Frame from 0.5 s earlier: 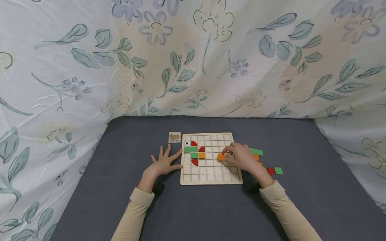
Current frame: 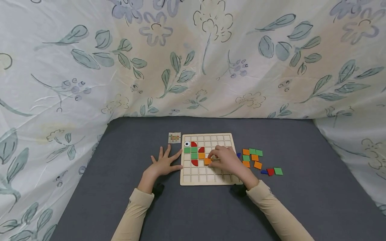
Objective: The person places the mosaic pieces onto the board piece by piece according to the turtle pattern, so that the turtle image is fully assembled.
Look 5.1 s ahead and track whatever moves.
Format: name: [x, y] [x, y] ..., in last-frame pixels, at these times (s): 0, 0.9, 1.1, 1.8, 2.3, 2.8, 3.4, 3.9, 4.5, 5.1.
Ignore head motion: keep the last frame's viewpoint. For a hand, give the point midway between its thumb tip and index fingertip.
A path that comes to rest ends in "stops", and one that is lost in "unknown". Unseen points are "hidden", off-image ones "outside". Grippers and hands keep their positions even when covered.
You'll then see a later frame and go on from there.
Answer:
green square tile: [278, 171] [278, 171] [278, 171] [278, 171] [278, 171] hidden hidden [278, 171] [278, 167] [256, 158]
right hand: [210, 163] [204, 165] [206, 165] [220, 160] [237, 158] [254, 163] [274, 168] [281, 173] [282, 170] [261, 161]

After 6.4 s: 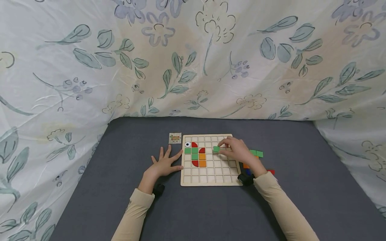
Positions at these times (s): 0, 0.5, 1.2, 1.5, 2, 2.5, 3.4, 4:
green square tile: [217, 149] [210, 149] stops
right hand: [220, 151] [213, 150] [211, 151] [213, 151] [223, 151] [235, 151] [254, 157] [261, 160]

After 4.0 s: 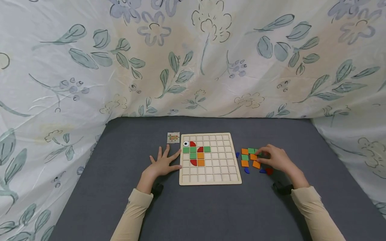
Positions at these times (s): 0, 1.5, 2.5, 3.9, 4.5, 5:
orange square tile: [253, 157] [244, 153] [217, 153] [207, 155] stops
right hand: [258, 158] [248, 155] [221, 155] [210, 157] [216, 156] [228, 152]

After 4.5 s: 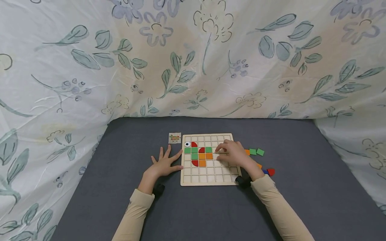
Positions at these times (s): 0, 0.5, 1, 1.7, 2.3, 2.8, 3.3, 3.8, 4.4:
orange square tile: [247, 152] hidden hidden [246, 152] [245, 151] [244, 149] [238, 148] [227, 148] [217, 150]
right hand: [217, 156] [230, 153] [243, 151] [250, 153] [249, 152] [248, 151] [241, 150] [230, 149] [220, 150]

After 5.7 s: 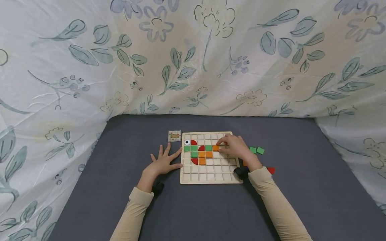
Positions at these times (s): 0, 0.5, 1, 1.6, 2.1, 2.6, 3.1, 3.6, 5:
green square tile: [261, 151] [261, 151] [261, 151] [261, 151] [261, 151] [261, 150] [259, 148] [246, 146] [218, 152]
right hand: [218, 149] [220, 149] [234, 148] [253, 150] [262, 151] [265, 152] [263, 150] [249, 149] [220, 153]

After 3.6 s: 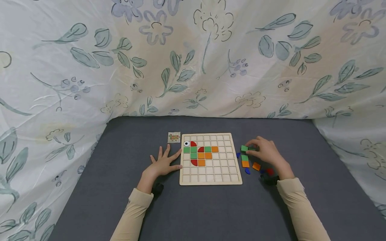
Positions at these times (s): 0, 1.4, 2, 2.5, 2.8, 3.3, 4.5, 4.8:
green square tile: [244, 148] [217, 154] stops
right hand: [248, 150] [219, 155] [218, 156] [219, 156] [224, 155] [237, 152] [263, 166] [266, 171]

